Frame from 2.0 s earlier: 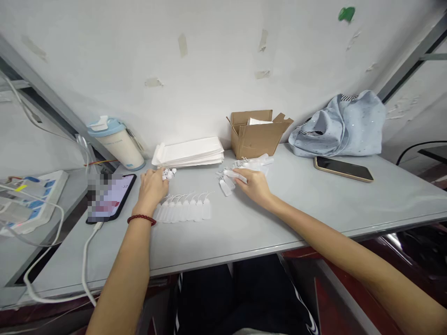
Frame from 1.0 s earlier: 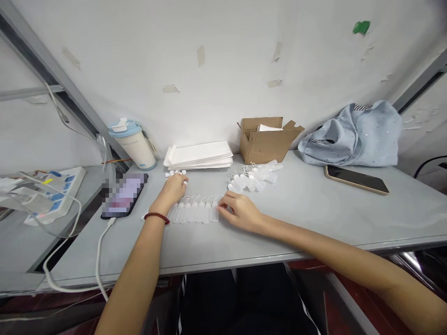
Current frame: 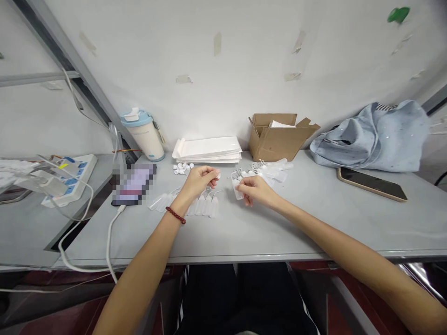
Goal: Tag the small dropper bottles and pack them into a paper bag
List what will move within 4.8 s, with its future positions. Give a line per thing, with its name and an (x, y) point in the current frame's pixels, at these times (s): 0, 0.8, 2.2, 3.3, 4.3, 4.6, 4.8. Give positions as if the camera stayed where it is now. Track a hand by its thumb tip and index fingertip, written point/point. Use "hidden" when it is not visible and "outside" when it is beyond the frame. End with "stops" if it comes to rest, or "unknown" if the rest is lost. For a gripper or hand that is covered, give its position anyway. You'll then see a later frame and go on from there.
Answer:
small translucent dropper bottle: (237, 189) (240, 181) (245, 182) (243, 185) stops
small white bottle cap: (218, 176) (231, 177) (238, 180) stops
left hand: (222, 171)/(219, 176) (229, 176)/(228, 173) (237, 180)/(237, 181) (240, 187)/(235, 183) (237, 176)/(231, 192) (242, 183)/(236, 189) (240, 183)/(236, 189)
right hand: (237, 189)/(244, 195) (241, 176)/(240, 185) (241, 173)/(243, 189) (240, 176)/(251, 187) (238, 180)/(240, 187) (240, 176)/(252, 187) (241, 176)/(245, 189)

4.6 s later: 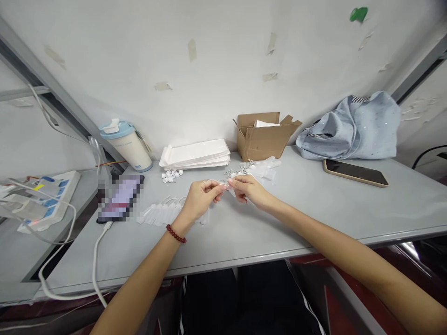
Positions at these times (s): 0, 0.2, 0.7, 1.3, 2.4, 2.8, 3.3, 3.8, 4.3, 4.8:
small translucent dropper bottle: (229, 185) (229, 187) (227, 185) (231, 184) (230, 179) (245, 174) hidden hidden hidden hidden
small translucent dropper bottle: (205, 216) (205, 216) (205, 216) (205, 216) (205, 216) (205, 216) (205, 216) (205, 213) (218, 200) (227, 190)
small white bottle cap: (224, 186) (224, 186) (223, 183) (226, 184) (225, 176) (239, 171) hidden hidden hidden hidden
small white bottle cap: hidden hidden hidden hidden hidden hidden hidden (188, 180) (199, 180) (207, 186)
left hand: (229, 186)/(224, 193) (228, 187)/(225, 192) (226, 179)/(220, 197) (227, 183)/(224, 192) (214, 178)/(211, 171) (173, 183)/(178, 178) (175, 188)/(181, 183) (188, 183)/(192, 180) (204, 183)/(199, 180) (211, 186)/(207, 185)
right hand: (226, 180)/(240, 190) (228, 179)/(233, 192) (225, 182)/(232, 193) (226, 179)/(243, 188) (231, 172)/(232, 188) (242, 173)/(242, 169) (230, 185)/(228, 185) (209, 230)/(205, 220) (218, 204)/(224, 202) (221, 202)/(231, 198)

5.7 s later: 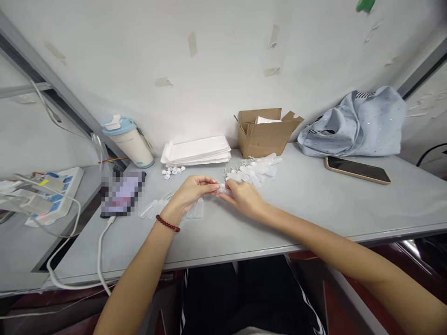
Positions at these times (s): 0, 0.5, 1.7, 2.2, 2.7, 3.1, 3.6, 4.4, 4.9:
small translucent dropper bottle: (225, 188) (224, 188) (224, 187) (223, 187) (224, 182) (226, 184) (226, 181) (231, 183) (242, 172)
small white bottle cap: (218, 186) (218, 186) (218, 186) (217, 186) (216, 181) (220, 182) (219, 180) (225, 184) (233, 168)
left hand: (221, 186)/(218, 185) (221, 191)/(218, 180) (222, 181)/(219, 195) (222, 182)/(219, 194) (219, 175)/(215, 190) (223, 183)/(222, 184) (221, 178)/(221, 188) (228, 184)/(226, 195) (187, 175)/(189, 167)
right hand: (220, 195)/(227, 190) (220, 193)/(226, 188) (219, 191)/(225, 185) (219, 191)/(224, 186) (222, 186)/(224, 181) (228, 175)/(234, 192) (226, 181)/(225, 180) (228, 175)/(238, 185) (238, 171)/(233, 168)

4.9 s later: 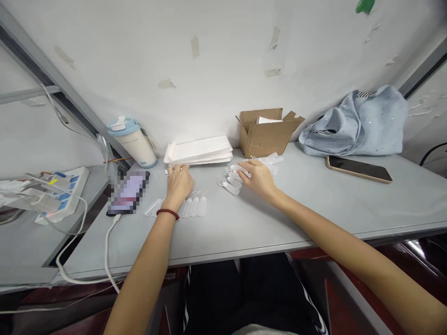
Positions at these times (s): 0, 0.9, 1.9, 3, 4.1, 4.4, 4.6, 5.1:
small translucent dropper bottle: (203, 207) (200, 208) (208, 206) (219, 201) (219, 184) (220, 186) (220, 185) (223, 186)
left hand: (190, 175)/(191, 166) (189, 177)/(192, 171) (191, 179)/(192, 173) (187, 185)/(189, 185) (215, 181)/(210, 181) (216, 183)/(211, 180) (217, 183)/(213, 180) (218, 184)/(216, 181)
right hand: (240, 171)/(235, 168) (212, 226)/(201, 213) (211, 221)/(213, 219) (219, 207)/(224, 202) (224, 185)/(227, 196) (223, 187)/(228, 199) (224, 185)/(228, 197) (226, 178)/(228, 191)

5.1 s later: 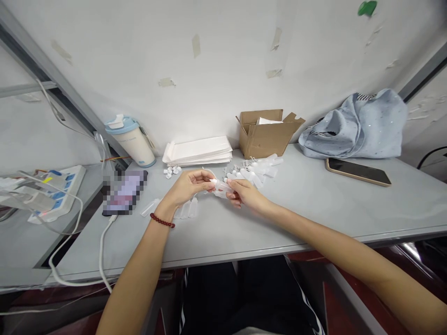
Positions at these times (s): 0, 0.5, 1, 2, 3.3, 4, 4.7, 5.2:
small white bottle cap: (214, 181) (215, 185) (216, 183) (218, 184) (218, 181) (218, 182) (219, 181) (223, 181)
left hand: (217, 185)/(215, 181) (219, 188)/(216, 184) (219, 180)/(216, 189) (221, 183)/(219, 188) (220, 176)/(215, 192) (222, 177)/(214, 193) (221, 175)/(213, 193) (223, 180)/(219, 191)
right hand: (226, 178)/(228, 192) (225, 178)/(232, 191) (225, 177)/(232, 190) (227, 177)/(230, 190) (226, 180)/(230, 191) (225, 182)/(227, 190) (225, 180)/(228, 191) (227, 176)/(237, 188)

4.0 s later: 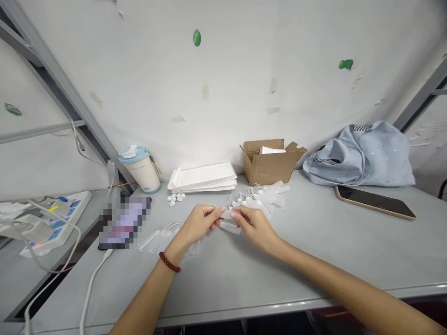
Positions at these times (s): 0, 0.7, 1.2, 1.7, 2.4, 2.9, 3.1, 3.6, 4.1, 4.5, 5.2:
small translucent dropper bottle: (228, 215) (230, 215) (236, 214) (227, 218) (228, 226) (230, 225) (231, 226) (235, 228) (235, 228) hidden hidden
small translucent dropper bottle: (195, 248) (195, 248) (195, 248) (195, 248) (195, 248) (195, 248) (195, 248) (195, 244) (206, 245) (214, 237) (222, 234)
small white bottle cap: (223, 214) (225, 213) (229, 212) (220, 216) (223, 224) (226, 222) (226, 222) (226, 222) hidden hidden hidden
small white bottle cap: hidden hidden hidden hidden hidden hidden hidden (182, 203) (201, 201) (201, 201) (212, 213)
left hand: (228, 208)/(219, 226) (227, 206)/(218, 225) (229, 211)/(224, 223) (208, 198)/(206, 211) (174, 201)/(181, 198) (176, 204)/(185, 198) (176, 205)/(184, 201) (183, 205)/(185, 201) (202, 202)/(204, 199) (201, 202)/(203, 199) (214, 215)/(216, 214)
right hand: (232, 214)/(233, 223) (231, 211)/(234, 224) (233, 207)/(243, 220) (228, 223)/(229, 218) (228, 230)/(230, 226) (229, 229)/(228, 223) (215, 250)/(208, 234) (202, 272)/(192, 256) (209, 250)/(205, 251) (215, 248)/(216, 246) (223, 240)/(228, 239)

